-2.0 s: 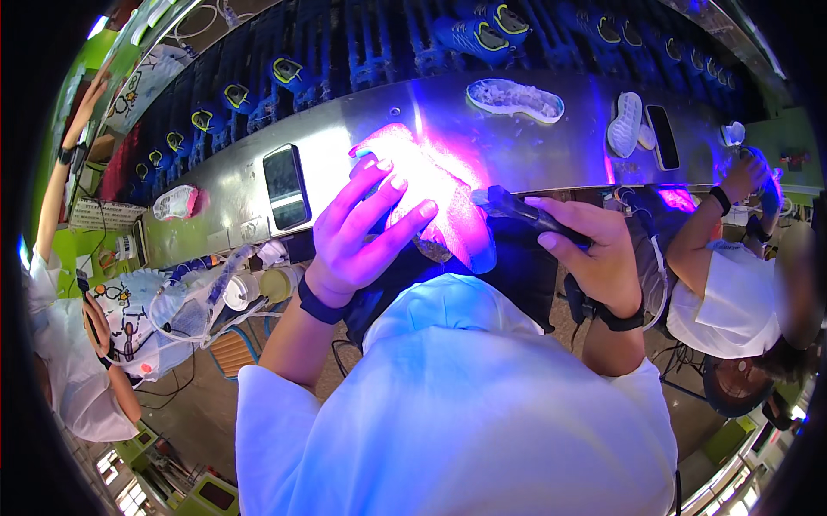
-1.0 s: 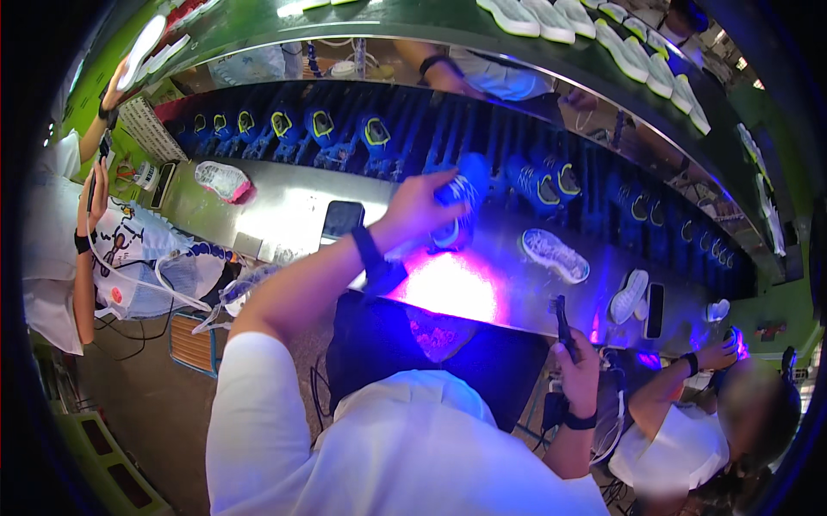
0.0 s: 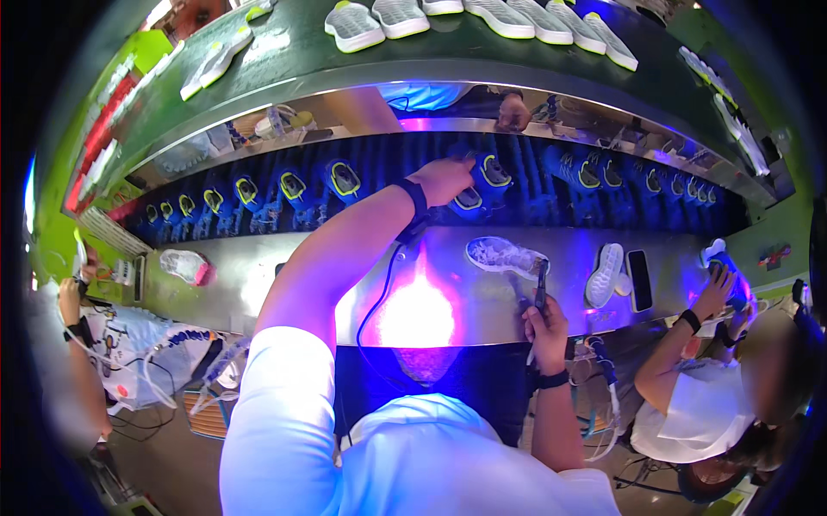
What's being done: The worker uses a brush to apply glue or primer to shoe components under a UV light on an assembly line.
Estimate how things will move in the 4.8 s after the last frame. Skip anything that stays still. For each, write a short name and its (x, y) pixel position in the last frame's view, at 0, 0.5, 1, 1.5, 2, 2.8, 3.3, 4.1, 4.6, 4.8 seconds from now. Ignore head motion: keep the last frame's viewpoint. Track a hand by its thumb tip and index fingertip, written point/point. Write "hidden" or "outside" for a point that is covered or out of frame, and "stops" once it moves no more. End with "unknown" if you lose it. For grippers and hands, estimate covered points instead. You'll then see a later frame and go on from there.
black-handled brush: (540, 286) (533, 285) (526, 282) (532, 279) (523, 312) (487, 361) (507, 371) (506, 377) (493, 366) (495, 362)
blue shoe with yellow collar: (463, 196) (409, 175) (395, 179) (380, 184) stops
blue shoe with yellow collar: (494, 173) (494, 173) (486, 174) (426, 303) (407, 313) (427, 398) (448, 384) (440, 359) (417, 358) (414, 363)
left hand: (456, 192)/(467, 186) (395, 176)/(416, 162) (460, 169)/(479, 158) (382, 308)/(414, 314) (419, 315)/(406, 284) (414, 387)/(432, 382) (425, 373)/(448, 365) (416, 356)/(440, 330) (396, 359)/(412, 326) (397, 368)/(411, 333)
right hand: (535, 308)/(536, 295) (528, 306)/(531, 291) (518, 306)/(523, 291) (523, 302)/(529, 288) (521, 336)/(529, 310) (494, 376)/(493, 346) (510, 393)/(506, 363) (505, 396)/(501, 369) (502, 387)/(498, 358) (505, 380)/(498, 353)

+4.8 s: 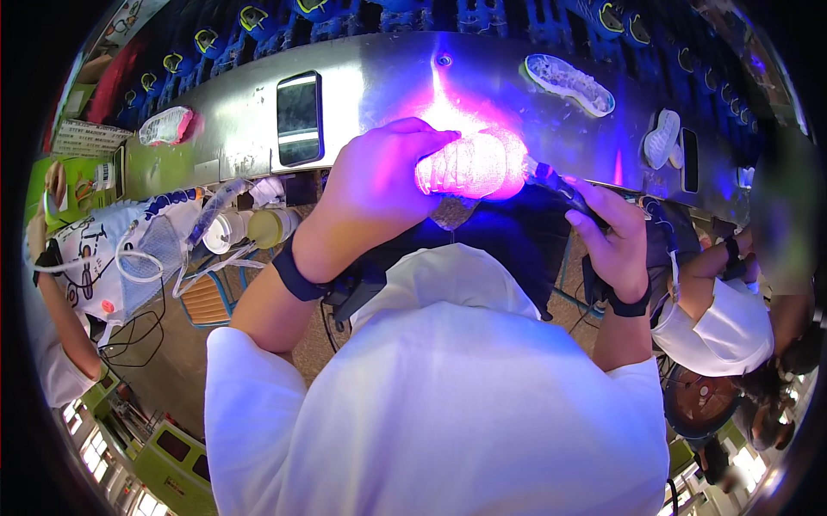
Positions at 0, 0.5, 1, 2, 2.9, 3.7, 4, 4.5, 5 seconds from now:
black-handled brush: (562, 191) (580, 161) (579, 178) (562, 207) (576, 176) (557, 141) (540, 188) (599, 123) (588, 121)
blue shoe with yellow collar: (473, 165) (508, 179) (499, 182) (492, 161) (482, 166) (493, 159) (474, 96) outside outside
blue shoe with yellow collar: hidden (542, 2) (542, 2) (542, 2) (542, 2) (542, 2) (542, 2) (542, 2) outside
left hand: (433, 186)/(458, 134) (498, 233)/(497, 159) (495, 223)/(485, 160) (493, 176)/(486, 162) (450, 142)/(484, 160) (475, 153)/(497, 140) (468, 127)/(453, 65) outside (487, 19)/(496, 9)
right hand: (571, 218)/(568, 178) (585, 192)/(584, 154) (586, 203)/(580, 165) (569, 232)/(559, 197) (590, 203)/(583, 161) (561, 174)/(563, 129) (556, 210)/(556, 177) (590, 144)/(596, 123) (581, 147)/(588, 123)

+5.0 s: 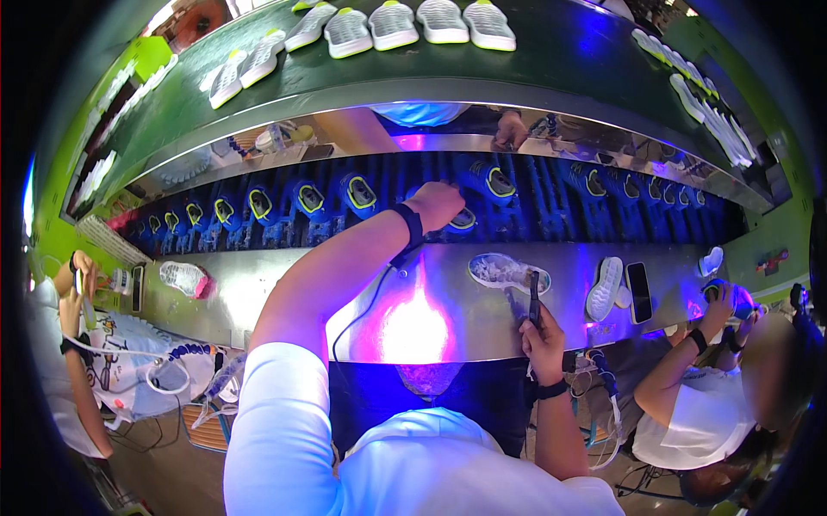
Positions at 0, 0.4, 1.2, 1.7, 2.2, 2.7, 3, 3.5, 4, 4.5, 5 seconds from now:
black-handled brush: (534, 299) (533, 301) (530, 298) (528, 304) (499, 358) (490, 375) (512, 386) (522, 385) (514, 386) (503, 364) (506, 353)
blue shoe with yellow collar: (455, 217) (431, 196) (399, 211) stops
blue shoe with yellow collar: (496, 183) (496, 183) (464, 229) (415, 308) (437, 406) (442, 412) (458, 400) (465, 380) (452, 366) (432, 369) (453, 380)
left hand: (444, 216)/(452, 204) (410, 197)/(423, 185) (455, 238)/(478, 232) (424, 320)/(405, 282) (417, 392)/(429, 381) (421, 401)/(441, 395) (437, 395)/(458, 386) (433, 378)/(460, 359) (424, 376)/(440, 343) (421, 393)/(427, 348) (457, 414)/(452, 364)
right hand: (528, 325)/(534, 300) (528, 325)/(533, 302) (523, 324)/(529, 303) (527, 327)/(531, 307) (506, 379)/(508, 352) (496, 397)/(494, 371) (519, 409)/(512, 385) (522, 402)/(519, 376) (511, 405)/(511, 381) (513, 383)/(509, 356) (512, 372)/(509, 345)

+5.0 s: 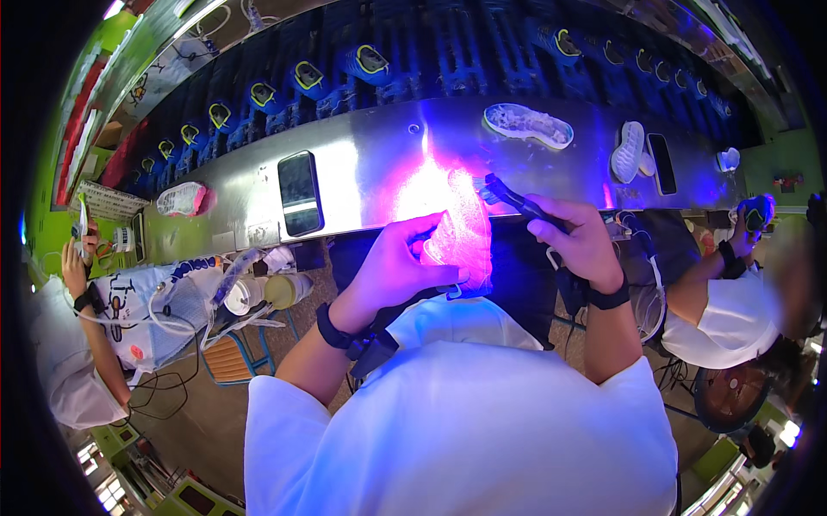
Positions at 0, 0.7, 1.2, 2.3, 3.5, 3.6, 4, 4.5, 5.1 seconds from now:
black-handled brush: (523, 205) (523, 235) (546, 246) (528, 234) (544, 158) (540, 164) (531, 148) (524, 153) (523, 151)
blue shoe with yellow collar: (463, 235) (462, 232) (461, 219) (424, 245) hidden hidden hidden hidden (303, 74)
blue shoe with yellow collar: hidden hidden (544, 61) (544, 61) hidden hidden (437, 51) (392, 55) (392, 55)
blue shoe with yellow collar: hidden hidden hidden (523, 40) (523, 40) (523, 40) (523, 40) (523, 40) (415, 122)
left hand: (471, 279)/(460, 223) (461, 239)/(450, 218) (460, 206)/(461, 217) (420, 228)/(456, 247) (438, 28)/(440, 14) (448, 60)/(457, 49) (420, 52)/(445, 37) (464, 24)/(493, 1) (384, 125)/(424, 118)
right hand: (532, 228)/(526, 196) (534, 260)/(526, 228) (559, 270)/(553, 237) (535, 254)/(526, 221) (537, 166)/(537, 141) (533, 169)/(535, 143) (527, 178)/(535, 154) (518, 178)/(527, 149) (516, 178)/(527, 148)

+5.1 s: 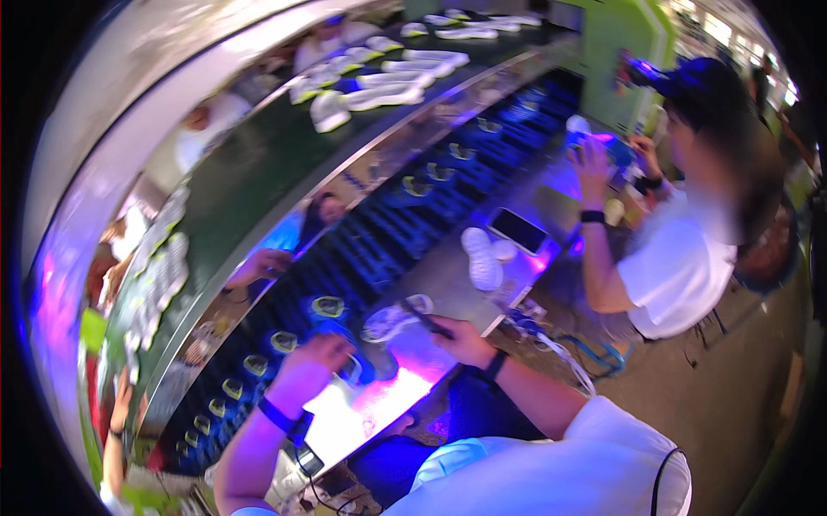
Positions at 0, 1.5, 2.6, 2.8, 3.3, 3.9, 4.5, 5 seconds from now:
black-handled brush: (426, 320) (406, 401) (451, 399) (454, 395) (432, 391) (435, 387) (451, 405) (433, 395)
blue shoe with yellow collar: (344, 357) (377, 451) (379, 417) (378, 417) (378, 431) (395, 429) (369, 430) (374, 435)
left hand: (336, 365)/(352, 349) (376, 454)/(376, 442) (381, 432)/(367, 404) (379, 436)/(366, 407) (394, 449)/(371, 420) (412, 443)/(400, 424) (378, 429)/(384, 426) (365, 424)/(384, 428)
right hand: (435, 338)/(428, 316) (423, 409)/(405, 392) (463, 413)/(453, 398) (460, 409)/(451, 390) (444, 401)/(427, 384) (449, 397)/(433, 380) (467, 411)/(450, 398) (457, 398)/(433, 387)

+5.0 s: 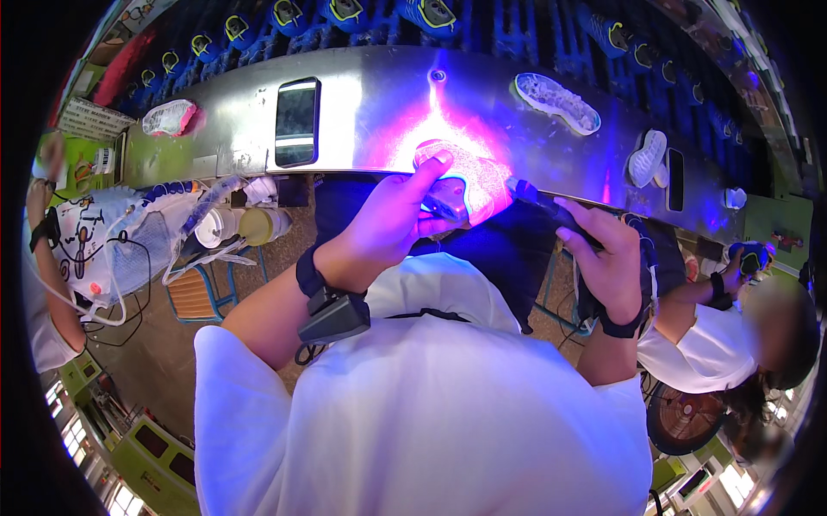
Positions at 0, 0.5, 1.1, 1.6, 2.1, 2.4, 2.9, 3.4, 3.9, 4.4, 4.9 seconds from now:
black-handled brush: (550, 209) (556, 195) (551, 175) (570, 216) (570, 220) (579, 181) (582, 167) (585, 149) stops
blue shoe with yellow collar: (429, 13) (429, 13) (429, 13) (429, 13) (429, 13) (429, 13) (429, 13) (408, 18) (411, 1) (384, 5) (384, 5)
blue shoe with yellow collar: (461, 184) (475, 190) (467, 139) (511, 192) (534, 148) (507, 2) outside stops
blue shoe with yellow collar: hidden hidden hidden (560, 38) (560, 38) (560, 38) (560, 38) (560, 38) (560, 38) (553, 38) (546, 15)
left hand: (444, 158)/(455, 182) (445, 168)/(481, 194) (458, 200)/(436, 124) (443, 195)/(479, 197) (464, 172)/(505, 150) (484, 32)/(458, 18) outside (408, 12)/(390, 13) outside (513, 40)/(531, 36) (501, 30)/(533, 15)
right hand: (567, 239)/(564, 203) (564, 220)/(562, 183) (553, 204)/(560, 170) (579, 251)/(589, 210) (572, 243)/(572, 209) (580, 208)/(585, 178) (579, 195)/(585, 173) (579, 172)/(586, 153) stops

